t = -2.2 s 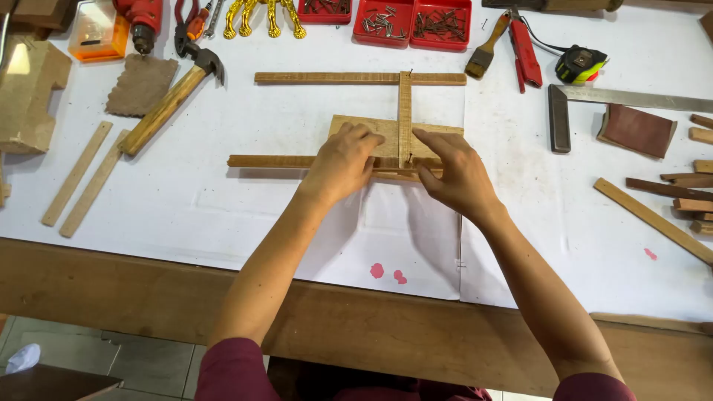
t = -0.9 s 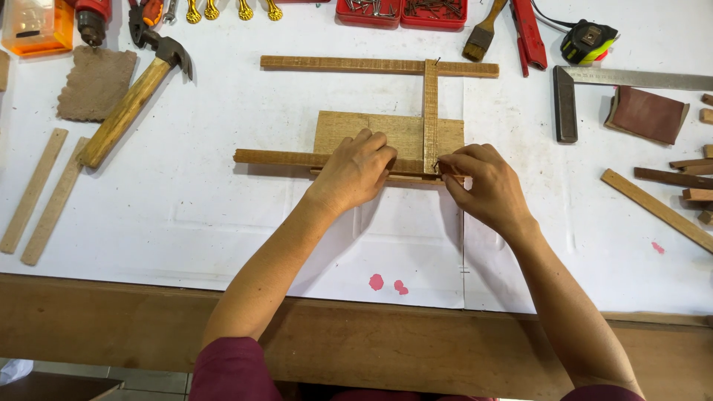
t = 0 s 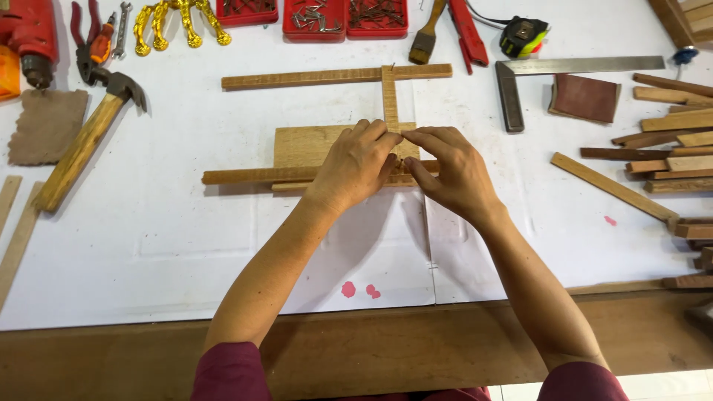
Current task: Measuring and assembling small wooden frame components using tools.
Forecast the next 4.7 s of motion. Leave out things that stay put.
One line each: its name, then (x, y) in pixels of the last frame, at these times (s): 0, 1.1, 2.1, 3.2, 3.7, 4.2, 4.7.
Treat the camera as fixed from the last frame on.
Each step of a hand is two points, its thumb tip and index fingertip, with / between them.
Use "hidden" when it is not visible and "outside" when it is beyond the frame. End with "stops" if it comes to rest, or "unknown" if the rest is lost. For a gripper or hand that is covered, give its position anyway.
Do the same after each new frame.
steel try square with dark handle: (560, 66) (566, 79) (543, 62) (318, 170) (286, 188) (279, 196) (282, 200)
nailed wooden strip frame: (391, 116) (376, 143) stops
left hand: (391, 158)/(398, 142) (510, 111)/(501, 89) (467, 102)/(453, 74) (313, 179)/(331, 161) (286, 205)/(308, 185) (306, 206)/(328, 193) (320, 208)/(335, 197)
right hand: (409, 163)/(406, 133) (522, 132)/(525, 111) (517, 113)/(529, 74) (346, 165)/(339, 151) (371, 204)/(360, 196) (377, 211)/(371, 199) (384, 215)/(382, 204)

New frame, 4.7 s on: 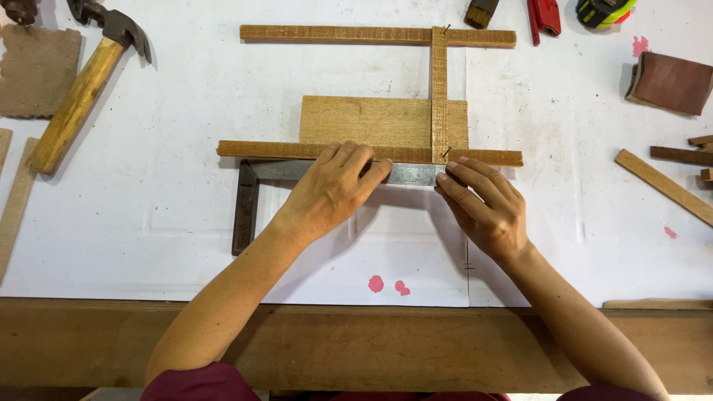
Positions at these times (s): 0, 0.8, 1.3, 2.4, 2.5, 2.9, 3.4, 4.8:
left hand: (362, 172)/(382, 162) (347, 180)/(373, 167) (352, 178)/(371, 164) (340, 178)/(349, 176) (341, 177)/(346, 178) (339, 173)/(342, 179) (345, 178)/(347, 177) (335, 187)/(336, 170)

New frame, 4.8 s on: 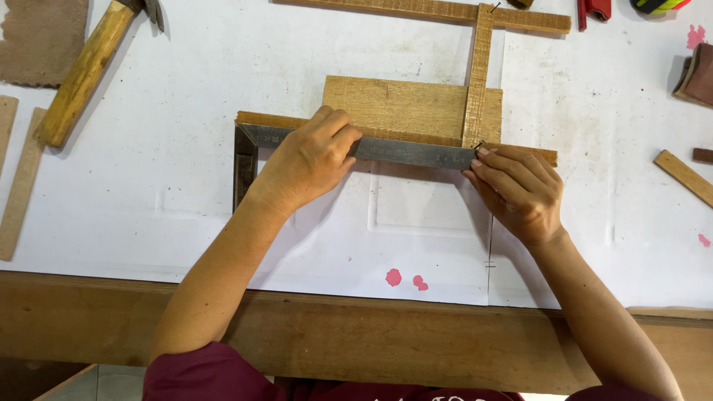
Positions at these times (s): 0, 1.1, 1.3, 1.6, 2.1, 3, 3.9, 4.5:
left hand: (352, 159)/(354, 141) (356, 158)/(360, 143) (368, 162)/(372, 146) (374, 164)/(379, 144) (369, 167)/(374, 146) (373, 165)/(377, 146) (402, 160)/(407, 139) (564, 39)/(575, 30)
right hand: (466, 169)/(476, 166) (470, 167)/(477, 165) (468, 168)/(475, 164) (466, 171)/(476, 166) (465, 174)/(473, 169) (468, 171)/(473, 168) (433, 171)/(438, 150) (590, 61)/(607, 32)

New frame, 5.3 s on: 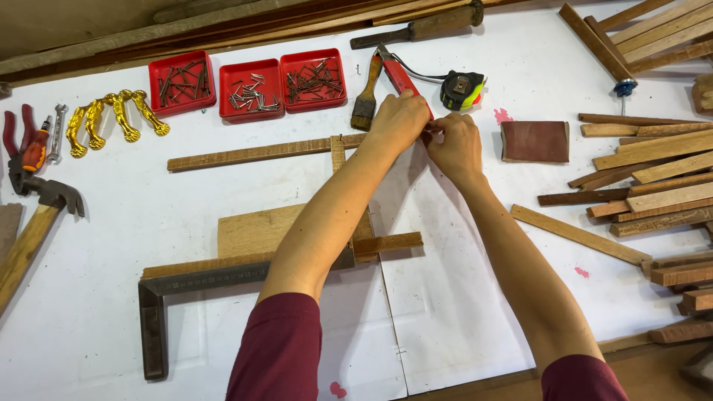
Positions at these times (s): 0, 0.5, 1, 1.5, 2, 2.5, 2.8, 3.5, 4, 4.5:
steel try square with dark handle: (226, 276) (226, 276) (226, 276) (226, 276) (221, 260) (221, 259) (222, 259) (230, 260) stops
short red pencil: (426, 134) (409, 97) (268, 190) (267, 218) (272, 226) (259, 228) (253, 265) hidden hidden hidden
left hand: (415, 120)/(416, 120) (412, 99)/(405, 91) (284, 194)/(274, 178) (278, 220)/(277, 219) (284, 238)/(282, 234) (273, 233)/(272, 234) (291, 277)/(274, 253) (287, 279)/(289, 253) stops
right hand: (426, 136)/(427, 127) (416, 104)/(416, 96) (298, 213)/(292, 199) (306, 290)/(299, 271) (304, 296)/(289, 267) (310, 285)/(293, 267) (302, 275)/(299, 260) (299, 273)/(300, 261) (298, 273)/(299, 261) (302, 278)/(285, 265)

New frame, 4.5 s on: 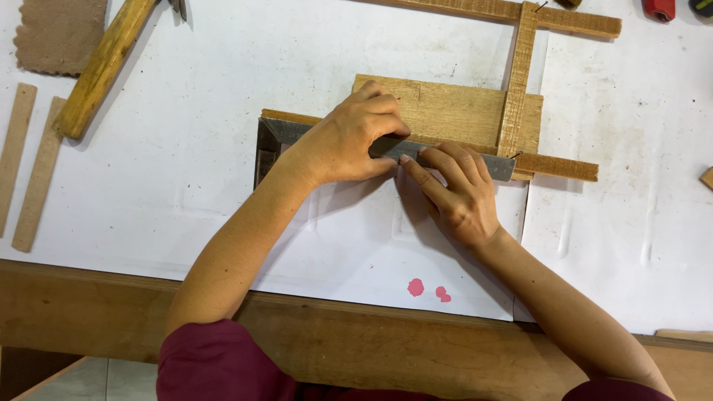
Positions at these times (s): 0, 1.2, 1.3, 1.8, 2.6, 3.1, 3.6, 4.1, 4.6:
short red pencil: hidden (382, 120) (384, 119) (388, 120) (396, 119) stops
left hand: (395, 170)/(403, 135) (395, 130)/(397, 132) (398, 129)/(398, 130) (402, 128)/(397, 129) (410, 133)/(403, 131) stops
right hand: (418, 176)/(406, 157) (413, 183)/(403, 158) (412, 186)/(403, 156) (394, 203)/(405, 157) (403, 219)/(408, 167) (406, 224)/(409, 169) (404, 225)/(410, 172) (400, 226)/(407, 171) (398, 230)/(407, 171)

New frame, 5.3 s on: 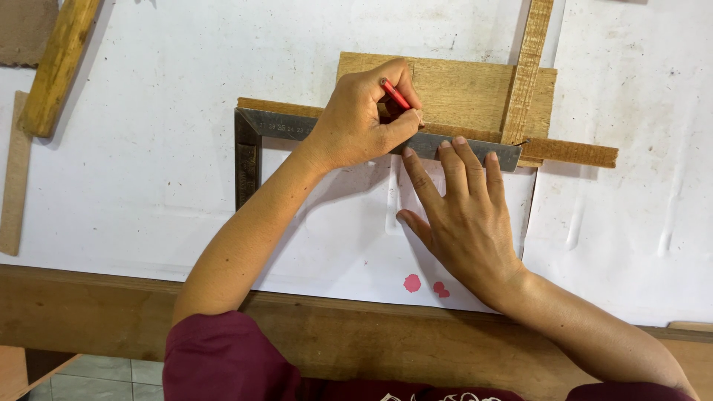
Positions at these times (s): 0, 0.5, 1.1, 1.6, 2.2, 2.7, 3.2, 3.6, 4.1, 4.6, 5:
steel try square with dark handle: (350, 135) (351, 135) (351, 135) (349, 134) (351, 131) (350, 131) (341, 133) (338, 131) (334, 139) (434, 179) (525, 186)
short red pencil: (398, 98) (399, 99) (399, 97) (398, 97) (399, 93) (401, 90) (391, 114) (386, 116) (397, 120) (511, 151) (606, 149)
left hand: (417, 112)/(408, 112) (419, 113)/(408, 112) (420, 112)/(409, 110) (420, 111)/(409, 110) (416, 106)/(408, 104) (422, 100)/(412, 97) (399, 153)/(405, 129) (386, 152)/(399, 128) (391, 145)/(404, 132) (493, 179)/(509, 162) (584, 174)/(599, 157)
right hand: (400, 216)/(407, 152) (401, 218)/(407, 154) (402, 219)/(408, 153) (402, 219)/(408, 154) (402, 216)/(410, 151) (403, 215)/(411, 149) (412, 196)/(417, 149) (431, 178)/(427, 146) (463, 165)/(444, 144) (548, 195)/(571, 170) (627, 199)/(652, 170)

